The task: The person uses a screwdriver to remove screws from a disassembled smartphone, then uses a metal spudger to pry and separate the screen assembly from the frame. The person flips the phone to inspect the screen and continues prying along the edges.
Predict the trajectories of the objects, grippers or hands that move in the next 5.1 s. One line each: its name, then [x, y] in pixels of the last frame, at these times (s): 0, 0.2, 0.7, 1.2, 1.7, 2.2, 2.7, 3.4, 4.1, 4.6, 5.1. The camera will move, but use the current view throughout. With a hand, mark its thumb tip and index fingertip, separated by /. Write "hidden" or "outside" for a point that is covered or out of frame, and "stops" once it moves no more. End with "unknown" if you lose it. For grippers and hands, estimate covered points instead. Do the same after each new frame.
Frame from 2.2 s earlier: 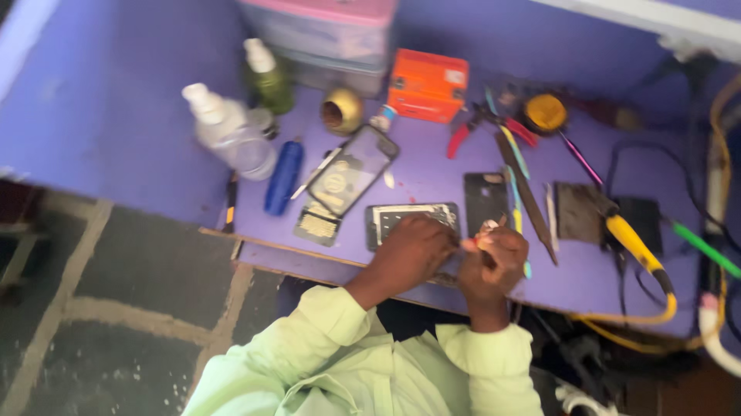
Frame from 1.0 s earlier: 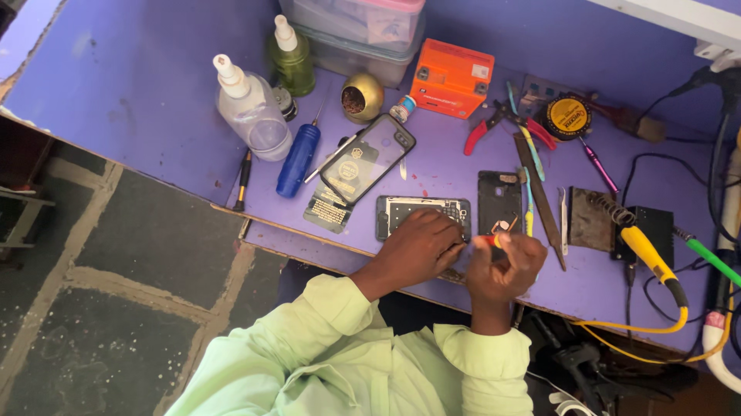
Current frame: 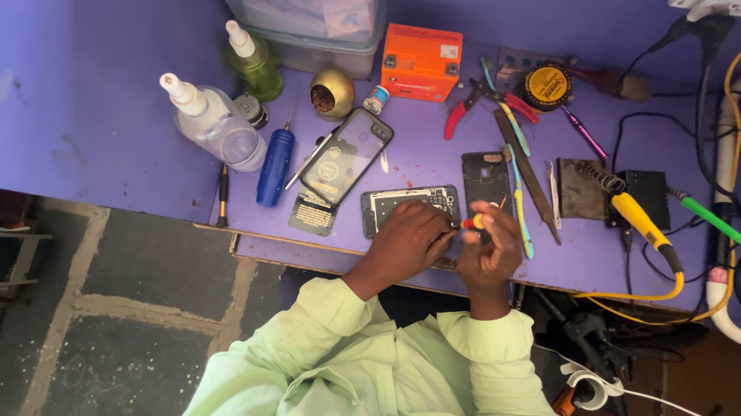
opened dark blue smartphone: [410, 210] [409, 210] [412, 210] [412, 208] [412, 210] [410, 214] [410, 214] [412, 217] [410, 218] [409, 213] [434, 193]
red and yellow screwdriver: [470, 223] [476, 221] [482, 224] [491, 214] [492, 209] [495, 209] [505, 213] [565, 230] [530, 224] [521, 223] [499, 205]
left hand: [451, 238]/[446, 229] [452, 238]/[445, 230] [450, 237]/[453, 222] [449, 231]/[453, 223] [443, 232]/[449, 225] [446, 231]/[449, 218] [450, 238]/[450, 228] [490, 224]/[491, 215] [403, 249]/[406, 197] [404, 246]/[403, 188] [429, 229]/[408, 175]
right hand: [463, 231]/[487, 224] [475, 224]/[495, 216] [453, 234]/[487, 231] [469, 221]/[489, 217] [456, 234]/[488, 226] [482, 233]/[502, 216] [487, 238]/[513, 225] [531, 247]/[557, 247] [508, 236]/[537, 233] [508, 235]/[537, 238] [484, 215]/[509, 225]

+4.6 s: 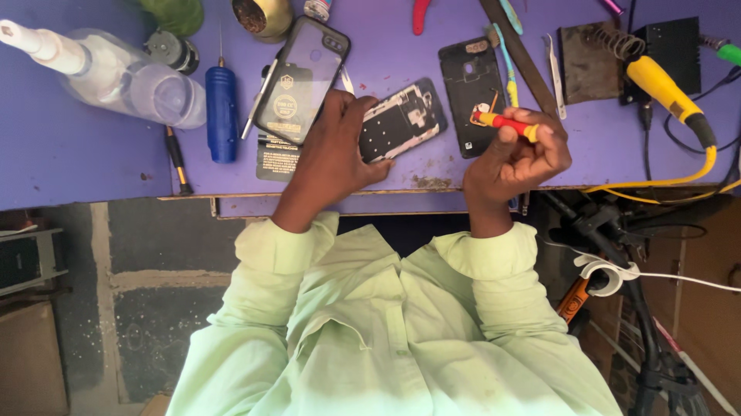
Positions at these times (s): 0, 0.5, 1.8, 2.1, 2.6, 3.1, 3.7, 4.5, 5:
opened dark blue smartphone: [387, 127] [410, 96] [403, 90] [403, 92] [424, 99] [430, 109] [463, 111] [448, 111] [447, 112]
red and yellow screwdriver: [501, 122] [478, 101] [426, 118] [418, 103] [404, 73] stops
left hand: [388, 167]/[373, 98] [412, 142]/[372, 79] [414, 140]/[360, 78] [415, 145]/[363, 78] [426, 157]/[397, 87] [417, 155]/[413, 97] [396, 124]/[397, 95] [436, 115]/[439, 100] [434, 113]/[432, 103]
right hand: [506, 132]/[542, 129] [476, 111]/[507, 118] [430, 117]/[436, 109] [432, 112]/[439, 105] [426, 144]/[443, 116] [422, 153]/[455, 80] [442, 133]/[489, 52] [434, 131]/[482, 52] [423, 119]/[484, 56]

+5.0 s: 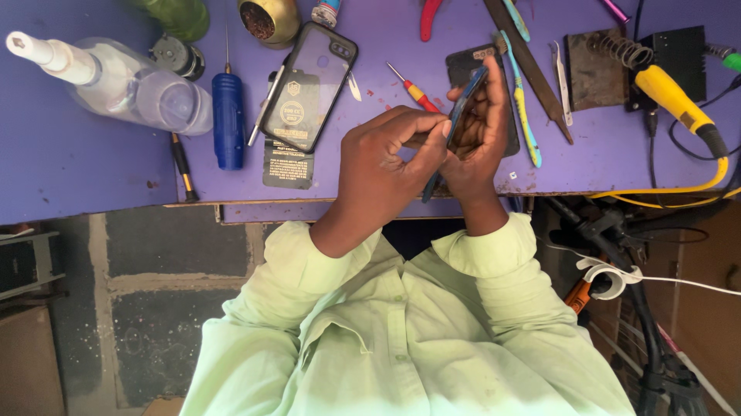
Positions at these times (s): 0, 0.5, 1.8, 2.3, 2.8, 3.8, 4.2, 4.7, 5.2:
opened dark blue smartphone: [457, 125] [454, 124] [458, 109] [480, 113] [556, 150] [487, 172] [463, 155] [460, 166] [455, 164]
small SIM card tray: hidden hidden hidden [449, 76] [487, 102] stops
left hand: [445, 129]/[444, 118] [434, 136]/[434, 126] [435, 74]/[422, 83] [436, 68]/[431, 79] [477, 86]/[463, 99] [431, 155]/[431, 144] [425, 180]/[411, 166] [412, 176]/[395, 160] [411, 177]/[398, 161]
right hand: [432, 131]/[494, 67] [420, 143]/[490, 71] [410, 110]/[513, 58] [439, 110]/[536, 68] [533, 139]/[612, 115] [522, 151]/[499, 115] [486, 123]/[426, 98] [502, 121]/[417, 105] [554, 125]/[427, 87]

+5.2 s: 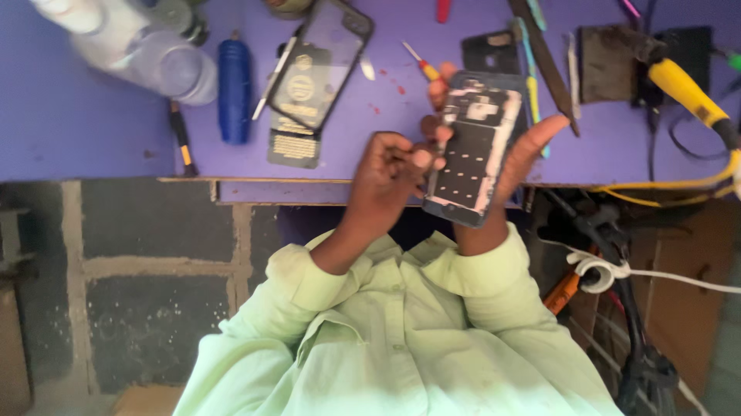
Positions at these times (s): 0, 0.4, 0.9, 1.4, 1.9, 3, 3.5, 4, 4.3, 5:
opened dark blue smartphone: [474, 148] [445, 150] [372, 140] [351, 147] [381, 147] [425, 118] [417, 107] [427, 113] stops
thin metal spudger: [274, 79] [274, 79] [274, 79] [269, 69] [262, 59] [517, 97] [511, 108] [471, 114] [457, 129] [424, 99]
left hand: [423, 162]/[409, 146] [410, 161]/[432, 137] [327, 149]/[391, 122] [292, 148]/[364, 117] [324, 145]/[398, 123] [385, 84]/[452, 86] [380, 76]/[444, 74] [391, 76]/[453, 99] [394, 86]/[455, 83] [395, 81]/[438, 94]
right hand: [575, 113]/[451, 69] [481, 117]/[442, 89] [337, 103]/[328, 72] [263, 122]/[252, 120] [269, 129]/[258, 122] [504, 156]/[501, 116] [507, 132]/[483, 135] [473, 144]/[489, 111] [460, 129]/[461, 116] [431, 105]/[427, 94]

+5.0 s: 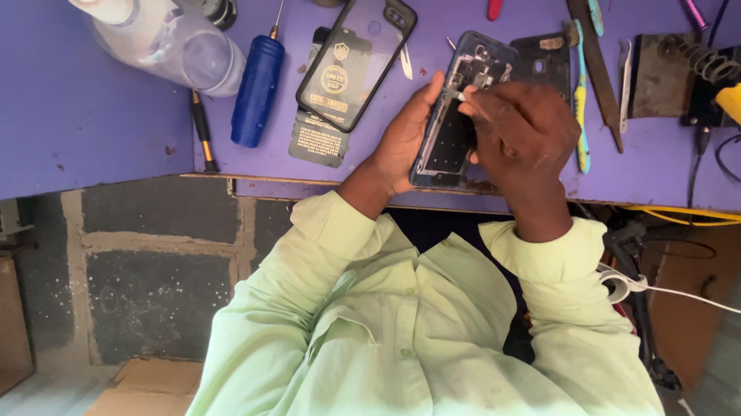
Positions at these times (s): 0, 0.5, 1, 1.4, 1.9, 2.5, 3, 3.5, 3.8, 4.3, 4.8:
opened dark blue smartphone: [461, 112] [458, 111] [455, 110] [457, 111] [460, 114] [456, 120] [455, 122] [457, 116] [456, 120] [455, 126] [454, 133]
thin metal spudger: [462, 97] [452, 104] [443, 110] [461, 95] [463, 100] [451, 120] [450, 122] [454, 115] [456, 111] [445, 125] [451, 127]
left hand: [433, 74]/[478, 93] [430, 74]/[474, 88] [430, 66]/[460, 99] [424, 68]/[482, 91] [422, 68]/[484, 91] [433, 77]/[475, 92] [438, 76]/[492, 97] [441, 70]/[483, 104] [435, 72]/[485, 101] [438, 78]/[485, 98] [438, 91]/[480, 112]
right hand: [470, 106]/[470, 96] [464, 102]/[465, 97] [474, 101]/[457, 93] [468, 111]/[458, 111] [468, 112]/[457, 112] [458, 127]/[464, 122] [460, 134]/[452, 131] [466, 130]/[450, 131] [470, 128]/[455, 129] [463, 127]/[458, 121] [468, 127]/[467, 123]

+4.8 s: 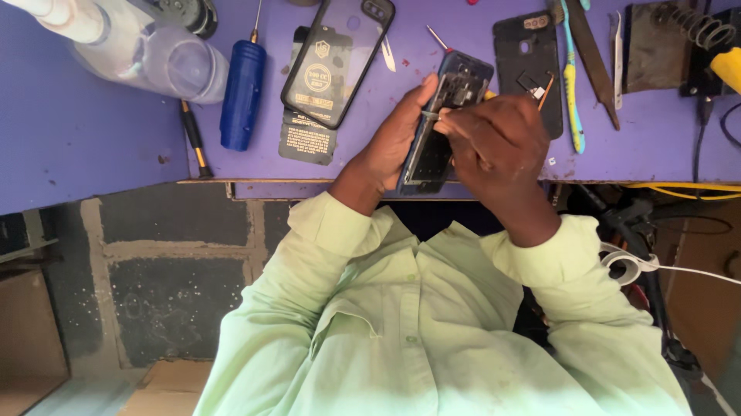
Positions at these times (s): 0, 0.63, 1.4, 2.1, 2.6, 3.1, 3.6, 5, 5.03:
thin metal spudger: [435, 117] [427, 135] [424, 133] [441, 107] [433, 114] [429, 133] [424, 131] [416, 134] [413, 138]
left hand: [423, 81]/[468, 99] [426, 71]/[474, 89] [419, 64]/[472, 86] [420, 63]/[473, 84] [417, 66]/[478, 84] stops
right hand: [454, 116]/[450, 112] [444, 130]/[435, 127] [445, 136]/[432, 134] [453, 124]/[443, 123] [447, 128]/[437, 125] [445, 133]/[437, 139] [444, 133]/[435, 127] [437, 136]/[429, 132] [434, 139]/[428, 134]

